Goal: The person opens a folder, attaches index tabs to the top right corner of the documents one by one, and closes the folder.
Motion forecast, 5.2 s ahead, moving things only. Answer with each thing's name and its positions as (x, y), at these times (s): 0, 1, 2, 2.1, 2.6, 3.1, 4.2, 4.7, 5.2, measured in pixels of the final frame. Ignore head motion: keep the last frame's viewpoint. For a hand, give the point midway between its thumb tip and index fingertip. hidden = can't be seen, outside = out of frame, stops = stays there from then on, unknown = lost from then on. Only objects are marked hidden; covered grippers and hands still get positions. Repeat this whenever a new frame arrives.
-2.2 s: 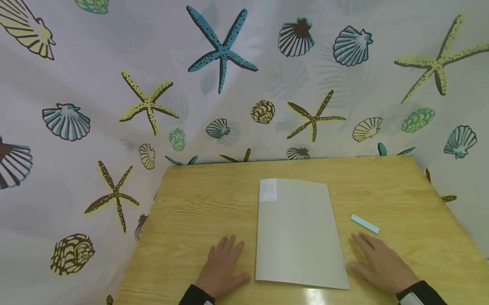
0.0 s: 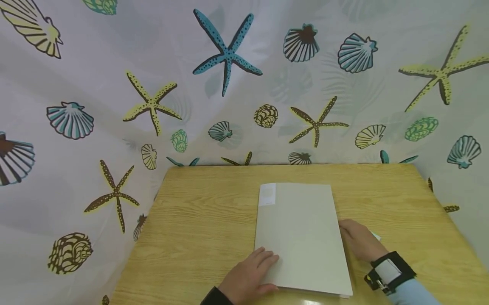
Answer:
beige plastic folder: (300, 236) (299, 229) (271, 218) (269, 219) (245, 226) (231, 223) (226, 226) stops
left hand: (278, 266) (292, 258) (268, 245) (264, 243) (226, 240) (196, 245) (246, 249) (260, 229) (267, 220)
right hand: (334, 220) (312, 228) (311, 242) (312, 243) (315, 245) (317, 245) (305, 239) (282, 227) (279, 228)

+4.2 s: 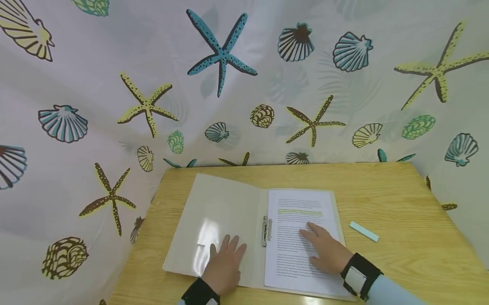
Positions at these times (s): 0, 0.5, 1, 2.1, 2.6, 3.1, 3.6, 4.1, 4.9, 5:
pad of light blue index tabs: (364, 231) (364, 231) (364, 231) (364, 231) (364, 231) (364, 231) (364, 231) (364, 229) (345, 220) (336, 218)
left hand: (244, 250) (257, 230) (265, 221) (269, 239) (269, 241) (275, 242) (280, 237) (286, 237) stops
right hand: (303, 240) (280, 228) (277, 229) (288, 233) (292, 231) (329, 218) (364, 226) (362, 229) (345, 220) (336, 219)

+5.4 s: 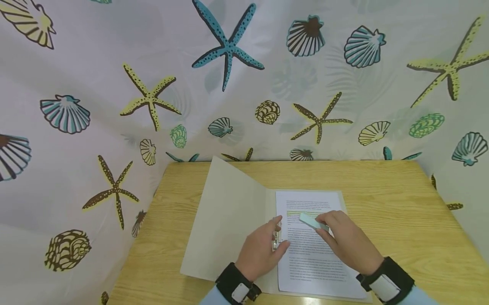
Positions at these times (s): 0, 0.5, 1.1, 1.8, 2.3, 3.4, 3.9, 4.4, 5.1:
pad of light blue index tabs: (313, 222) (293, 239) (293, 238) (288, 238) (290, 239) (288, 238) (289, 238) (290, 238) (294, 226)
left hand: (286, 226) (284, 233) (282, 231) (284, 234) (285, 235) (285, 234) (286, 234) (286, 234) (293, 236)
right hand: (314, 223) (295, 237) (293, 230) (296, 228) (298, 229) (299, 225) (296, 228) (295, 232) (298, 227)

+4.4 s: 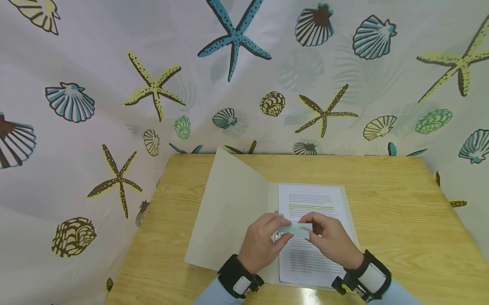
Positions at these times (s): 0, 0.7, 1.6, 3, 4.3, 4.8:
pad of light blue index tabs: (296, 230) (299, 218) (301, 224) (306, 215) (361, 207) (382, 224)
left hand: (290, 225) (297, 228) (297, 233) (284, 233) stops
right hand: (300, 224) (302, 219) (300, 221) (310, 213) (358, 202) (378, 211)

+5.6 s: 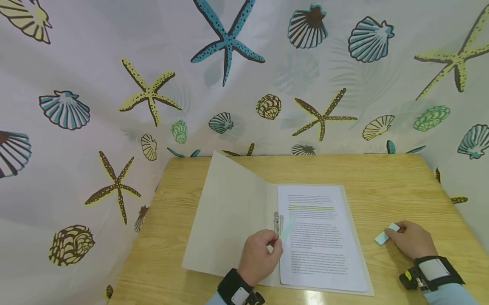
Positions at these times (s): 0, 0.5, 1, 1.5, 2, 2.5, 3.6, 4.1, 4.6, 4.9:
single light blue index tab: (288, 229) (291, 229) (298, 225) (305, 219) (305, 221) (296, 232) (306, 222) (327, 202) (332, 190) (332, 192)
left hand: (280, 237) (283, 237) (291, 232) (295, 228) (299, 221) (300, 227) (291, 223) (285, 233) (288, 235) (290, 238)
right hand: (387, 224) (360, 221) (304, 227) (302, 220) (304, 225) (299, 231) (305, 217) (324, 199) (327, 188) (329, 188)

